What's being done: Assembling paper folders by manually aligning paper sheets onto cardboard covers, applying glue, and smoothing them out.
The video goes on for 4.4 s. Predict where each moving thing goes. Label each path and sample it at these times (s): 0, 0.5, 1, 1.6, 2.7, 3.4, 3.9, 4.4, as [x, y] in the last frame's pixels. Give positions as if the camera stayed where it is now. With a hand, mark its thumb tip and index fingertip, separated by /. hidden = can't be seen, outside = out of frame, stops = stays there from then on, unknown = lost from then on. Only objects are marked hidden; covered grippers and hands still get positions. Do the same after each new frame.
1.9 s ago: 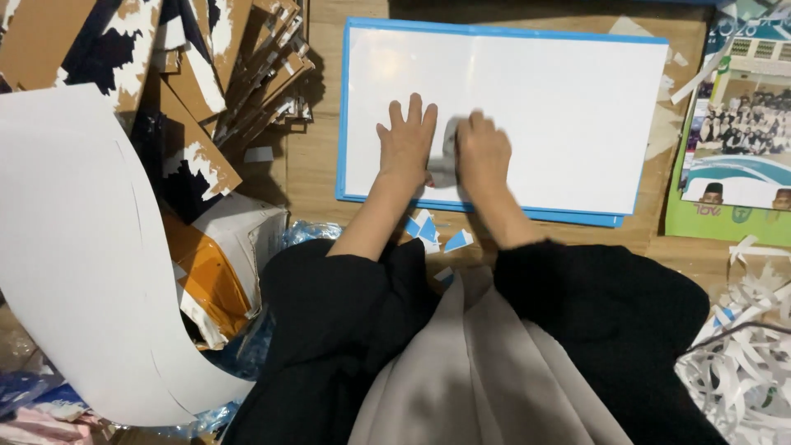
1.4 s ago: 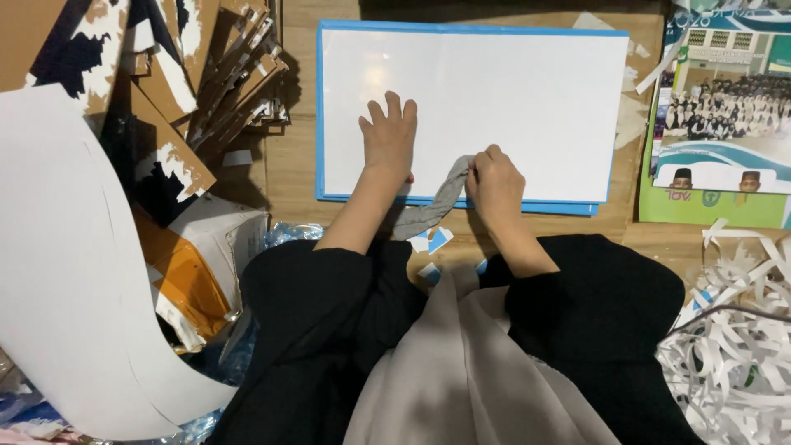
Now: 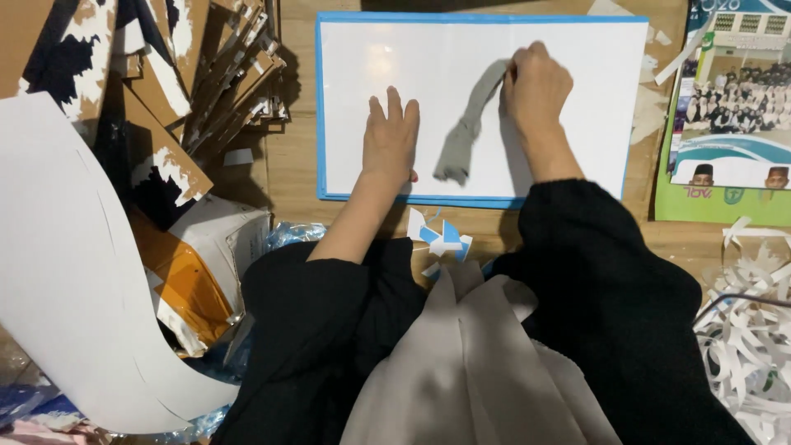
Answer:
grey cloth: [467, 130] [464, 106] [453, 157] [409, 46] [651, 178] [294, 99] outside [649, 124]
left hand: [410, 174]/[407, 107] [407, 171]/[406, 108] [414, 180]/[403, 116] [404, 110]/[402, 90] [399, 134]/[395, 113] [447, 162]/[447, 126] [445, 165]/[433, 130] [438, 164]/[412, 119]
right hand: [514, 68]/[519, 73] [504, 149]/[505, 149] [466, 186]/[466, 164] [429, 88]/[424, 76] [647, 176]/[666, 171] [335, 122]/[328, 117] [348, 24]/[343, 17] [629, 137]/[642, 134]

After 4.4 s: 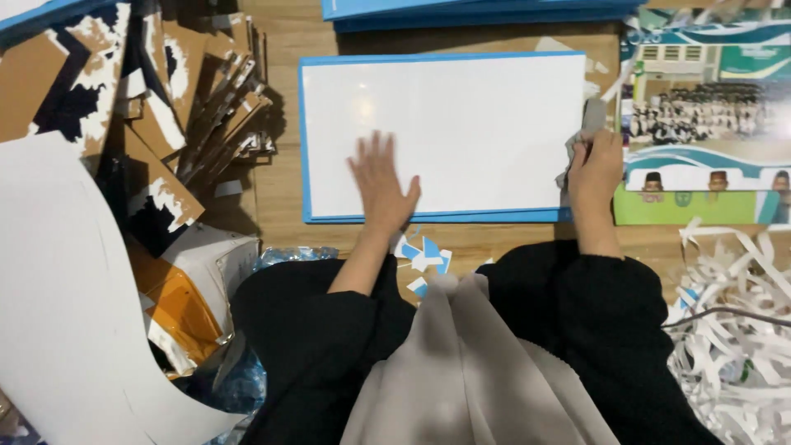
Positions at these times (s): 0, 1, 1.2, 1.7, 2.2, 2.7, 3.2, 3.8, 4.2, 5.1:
grey cloth: [588, 130] [606, 199] stops
blue folder with white lining: [442, 136] [459, 147] [458, 159] outside outside outside outside [452, 92] [470, 112] [474, 122]
left hand: [411, 179]/[383, 139] [326, 203]/[313, 204] [337, 205]/[321, 194] [69, 101]/[61, 58] outside outside [207, 44]/outside [350, 179]/[345, 159] [350, 177]/[344, 167] [353, 195]/[340, 175]
right hand: [576, 144]/[586, 140] [596, 196]/[601, 194] [624, 191]/[614, 190] [643, 178]/[615, 163] [590, 163]/[577, 159] [574, 167]/[569, 160] [579, 168]/[573, 163] [689, 223]/[685, 223] [698, 259]/[723, 252] [684, 331]/[716, 335]

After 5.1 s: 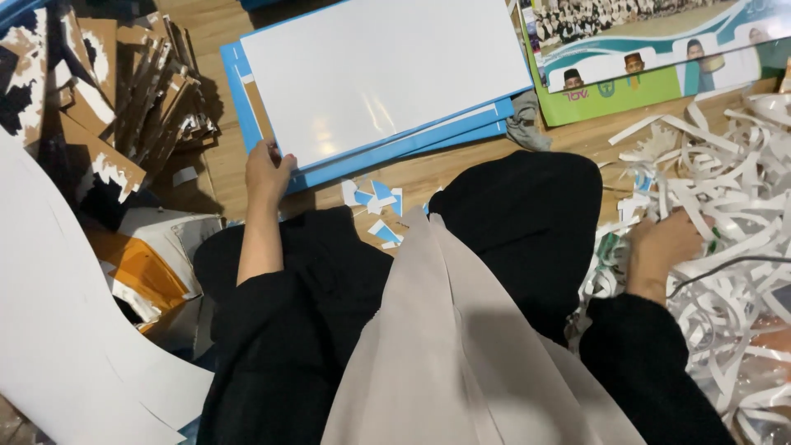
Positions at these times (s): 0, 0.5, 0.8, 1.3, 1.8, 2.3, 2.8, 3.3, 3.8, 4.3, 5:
green utility knife: hidden hidden [632, 194] [687, 175] [693, 74] [350, 150] [386, 131] [375, 139] [432, 111] [409, 115] [520, 84]
left hand: [291, 161]/[276, 146] [295, 164]/[275, 145] [297, 158]/[279, 140] [296, 160]/[278, 141] [290, 159]/[269, 137] [324, 159]/[308, 127] [319, 153]/[310, 125] [333, 145]/[316, 115] [341, 142]/[322, 113] [336, 142]/[324, 114] [326, 150]/[305, 121]
right hand: [648, 220]/[677, 212] [604, 253]/[617, 248] [615, 200]/[629, 194] [664, 181]/[714, 161] [666, 79]/[700, 55] [353, 153]/[351, 143] [385, 140]/[390, 128] [377, 143]/[380, 134] [429, 121]/[434, 110] [412, 125]/[414, 114] [511, 94]/[523, 85]

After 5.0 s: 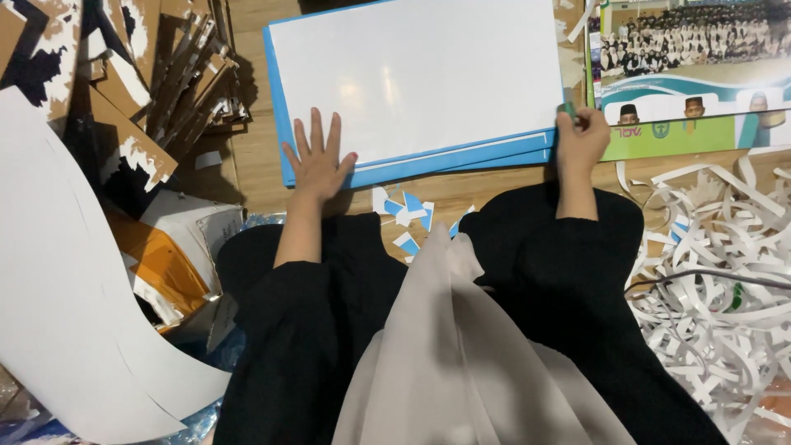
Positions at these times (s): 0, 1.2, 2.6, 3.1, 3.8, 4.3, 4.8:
blue folder with white lining: [418, 84] [397, 80] [401, 65] [401, 78] [393, 75] [401, 84] [398, 89]
green utility knife: [570, 111] [543, 122] [295, 168] [315, 111] [257, 35] [285, 110] [534, 57]
left hand: [354, 152]/[336, 116] [410, 138]/[384, 98] [449, 171]/[449, 126] [455, 168]/[454, 134] [441, 141]/[440, 97] [450, 155]/[452, 117] [451, 150]/[454, 111]
right hand: [558, 119]/[573, 113] [527, 129]/[541, 124] [294, 167]/[291, 159] [326, 110]/[318, 107] [273, 39]/[258, 28] [292, 103]/[285, 94] [526, 68]/[541, 56]

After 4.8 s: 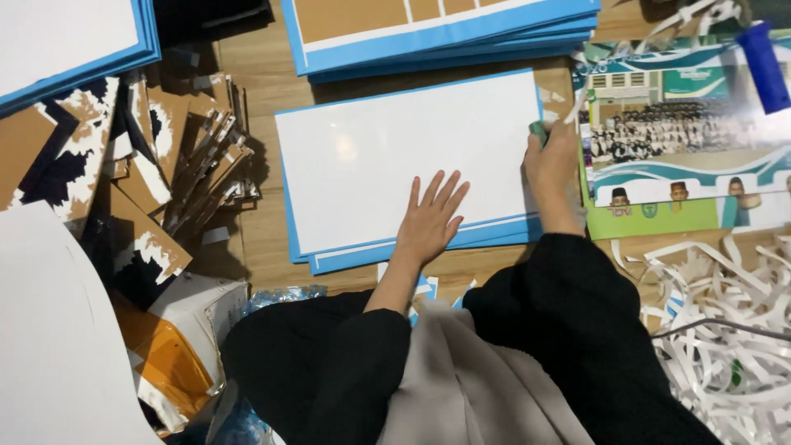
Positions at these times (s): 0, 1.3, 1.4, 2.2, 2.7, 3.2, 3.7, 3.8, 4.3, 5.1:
blue folder with white lining: [412, 162] [410, 161] [410, 157] [407, 149] [408, 171] [408, 171] [423, 184] [424, 181] outside [91, 78]
stack of blue-edged cardboard covers: [451, 240] [451, 240] [451, 240] [451, 240] [451, 240] [451, 240] [451, 240] [451, 240] [451, 240] [399, 172]
green utility knife: [538, 131] [583, 246] stops
stack of printed group-photo sheets: [686, 130] [719, 126] [723, 126] [750, 74] [769, 96] stops
left hand: [464, 219]/[466, 183] [308, 211]/[277, 206] [306, 210]/[275, 205] [301, 207]/[262, 205] [308, 220]/[272, 216] [312, 227]/[278, 220] [316, 234]/[292, 232] [316, 241]/[297, 233] outside [283, 184]/[258, 186]
right hand: [530, 140]/[544, 130] [592, 164]/[603, 154] [598, 160]/[607, 151] [681, 129]/[698, 103] [559, 175]/[569, 157] [524, 213]/[539, 196] [573, 193]/[573, 194] [578, 192]/[577, 193] [582, 181]/[570, 178] [510, 176]/[527, 174]

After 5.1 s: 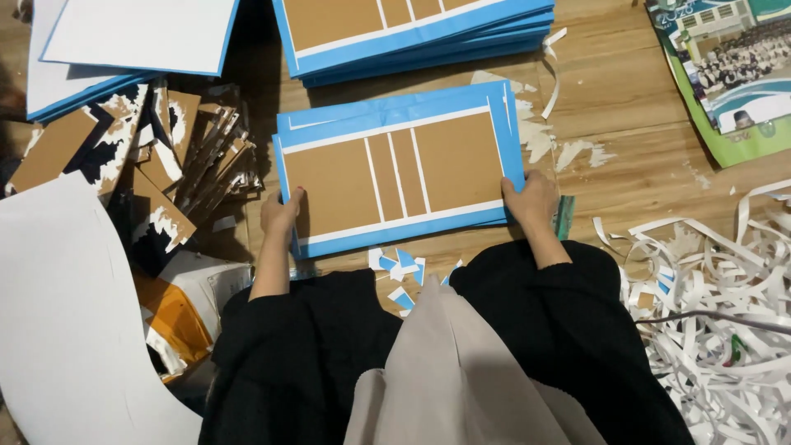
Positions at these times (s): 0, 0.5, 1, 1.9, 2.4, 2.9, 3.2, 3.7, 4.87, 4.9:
stack of blue-edged cardboard covers: [398, 171] [408, 183] [442, 187] [439, 189] [440, 193] [438, 182] [423, 181] stops
left hand: [302, 189]/[283, 193] [313, 191]/[301, 195] [270, 220]/[280, 220] [330, 233]/[299, 211] [337, 229]/[291, 206] [333, 225]/[295, 202] [316, 216]/[290, 203] [321, 193]/[307, 193] [359, 263]/[303, 209] [357, 269]/[304, 210]
right hand: [507, 179]/[526, 179] [515, 204]/[537, 194] [560, 197]/[592, 167] [540, 209]/[567, 174] [531, 209]/[561, 173] [530, 202]/[557, 171] [523, 196]/[553, 171] [521, 183]/[541, 178] [493, 232]/[550, 180] [495, 238]/[550, 181]

